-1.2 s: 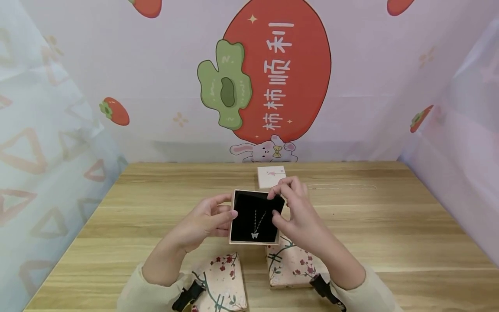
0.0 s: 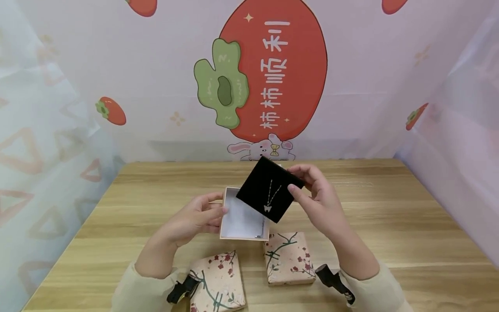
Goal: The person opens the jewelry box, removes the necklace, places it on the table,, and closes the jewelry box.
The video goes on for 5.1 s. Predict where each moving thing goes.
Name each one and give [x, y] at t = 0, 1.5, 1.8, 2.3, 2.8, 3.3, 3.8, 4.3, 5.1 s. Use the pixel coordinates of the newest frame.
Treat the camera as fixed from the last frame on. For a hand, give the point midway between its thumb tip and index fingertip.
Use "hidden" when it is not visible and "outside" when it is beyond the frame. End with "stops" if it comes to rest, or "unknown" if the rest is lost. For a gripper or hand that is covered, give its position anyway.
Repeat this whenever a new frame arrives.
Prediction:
peach jewelry box base: [245, 216] [224, 211] [222, 214] [220, 229] stops
black foam insert: [270, 189] [280, 186] [274, 195] [272, 201] [270, 203] [264, 212] [260, 216] [252, 207] [252, 206]
silver butterfly necklace: [271, 198] [282, 193] [277, 202] [276, 208] [274, 210] [268, 219] [265, 222] [256, 212] [258, 207]
left hand: [225, 204] [207, 207] [202, 210] [197, 210] [216, 195] [236, 199] [241, 210] [231, 202] [235, 202]
right hand: [285, 179] [291, 171] [283, 178] [279, 184] [277, 186] [271, 193] [266, 196] [271, 193] [259, 220]

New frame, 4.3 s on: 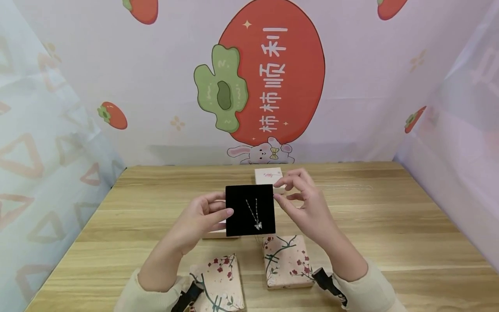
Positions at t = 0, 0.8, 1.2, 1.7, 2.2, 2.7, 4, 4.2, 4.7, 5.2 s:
silver butterfly necklace: [255, 215] [256, 209] [260, 210] [263, 205] [266, 198] [271, 194] [279, 189] [281, 188] [283, 186] [287, 185]
right hand: [270, 195] [257, 223] [264, 224] [267, 210] [274, 203] [280, 197] [300, 185] [303, 183] [312, 180] [323, 177]

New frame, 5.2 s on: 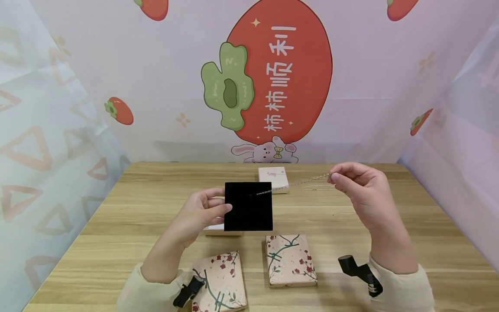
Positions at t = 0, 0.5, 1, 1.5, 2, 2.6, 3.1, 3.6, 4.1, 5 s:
black foam insert: [248, 206] [247, 208] [246, 210] [244, 210] [242, 210] [243, 211] [239, 211] [232, 213] [224, 214] [222, 217]
silver butterfly necklace: [293, 185] [294, 185] [295, 185] [299, 184] [301, 182] [303, 183] [298, 183] [324, 186] [306, 196] [339, 222]
left hand: [229, 202] [228, 203] [228, 205] [226, 205] [225, 204] [226, 205] [221, 204] [214, 205] [203, 207] [203, 210]
right hand: [329, 177] [332, 175] [334, 172] [347, 167] [355, 165] [359, 163] [351, 156] [348, 156] [322, 179] [369, 198]

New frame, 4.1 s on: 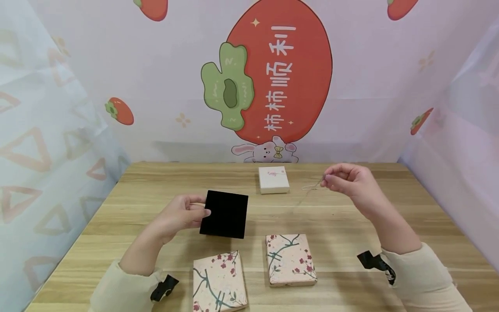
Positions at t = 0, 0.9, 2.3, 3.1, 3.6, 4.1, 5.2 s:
peach jewelry box base: [214, 228] [214, 228] [214, 228] [214, 228] [214, 228] [214, 228] [228, 215]
black foam insert: [225, 214] [223, 217] [218, 220] [212, 216] [206, 211] [201, 208] [207, 212]
silver butterfly necklace: [306, 196] [339, 222] hidden [363, 220] stops
left hand: [203, 207] [203, 210] [199, 213] [194, 210] [185, 205] [181, 203] [189, 209]
right hand: [322, 178] [369, 198] unknown

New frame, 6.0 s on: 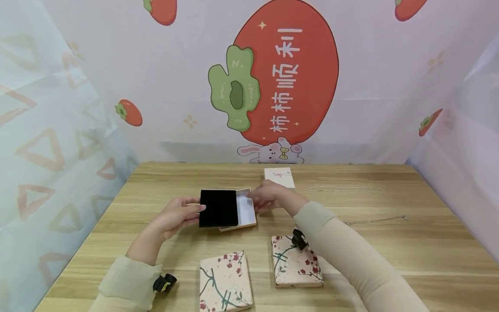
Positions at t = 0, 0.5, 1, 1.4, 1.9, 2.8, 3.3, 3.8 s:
peach jewelry box base: [239, 210] [245, 206] [261, 195] [269, 199] [274, 202] [276, 209] [277, 209] [286, 202]
black foam insert: [218, 208] [224, 205] [233, 196] [242, 192] [254, 200] [266, 202] [267, 202] [277, 199]
left hand: [198, 204] [203, 200] [210, 191] [221, 189] [234, 195] [248, 197] [252, 196] [248, 181]
right hand: [245, 199] [251, 192] [270, 182] [276, 185] [283, 191] [283, 194] [283, 194] [293, 191]

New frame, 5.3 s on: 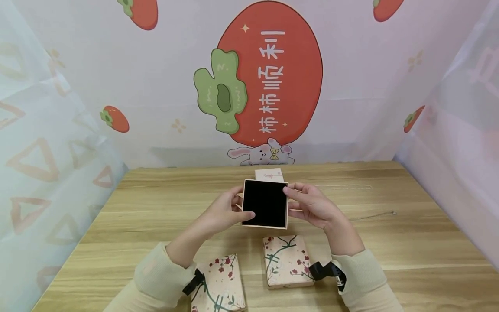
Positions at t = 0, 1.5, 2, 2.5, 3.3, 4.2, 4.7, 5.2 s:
peach jewelry box base: [265, 205] [262, 207] [262, 209] [255, 210] [247, 209] [244, 207] [242, 208] [234, 205]
black foam insert: [264, 204] [262, 206] [261, 208] [255, 210] [247, 209] [244, 207] [242, 208] [234, 204]
floral jewelry box lid: [288, 261] [288, 261] [288, 261] [288, 261] [288, 261] [287, 259] [287, 251] [291, 227]
left hand: [249, 202] [243, 192] [237, 200] [231, 202] [224, 202] [220, 198] [216, 199] [209, 197]
right hand: [280, 193] [278, 193] [278, 193] [275, 199] [281, 240] [280, 260] [281, 253] [289, 231]

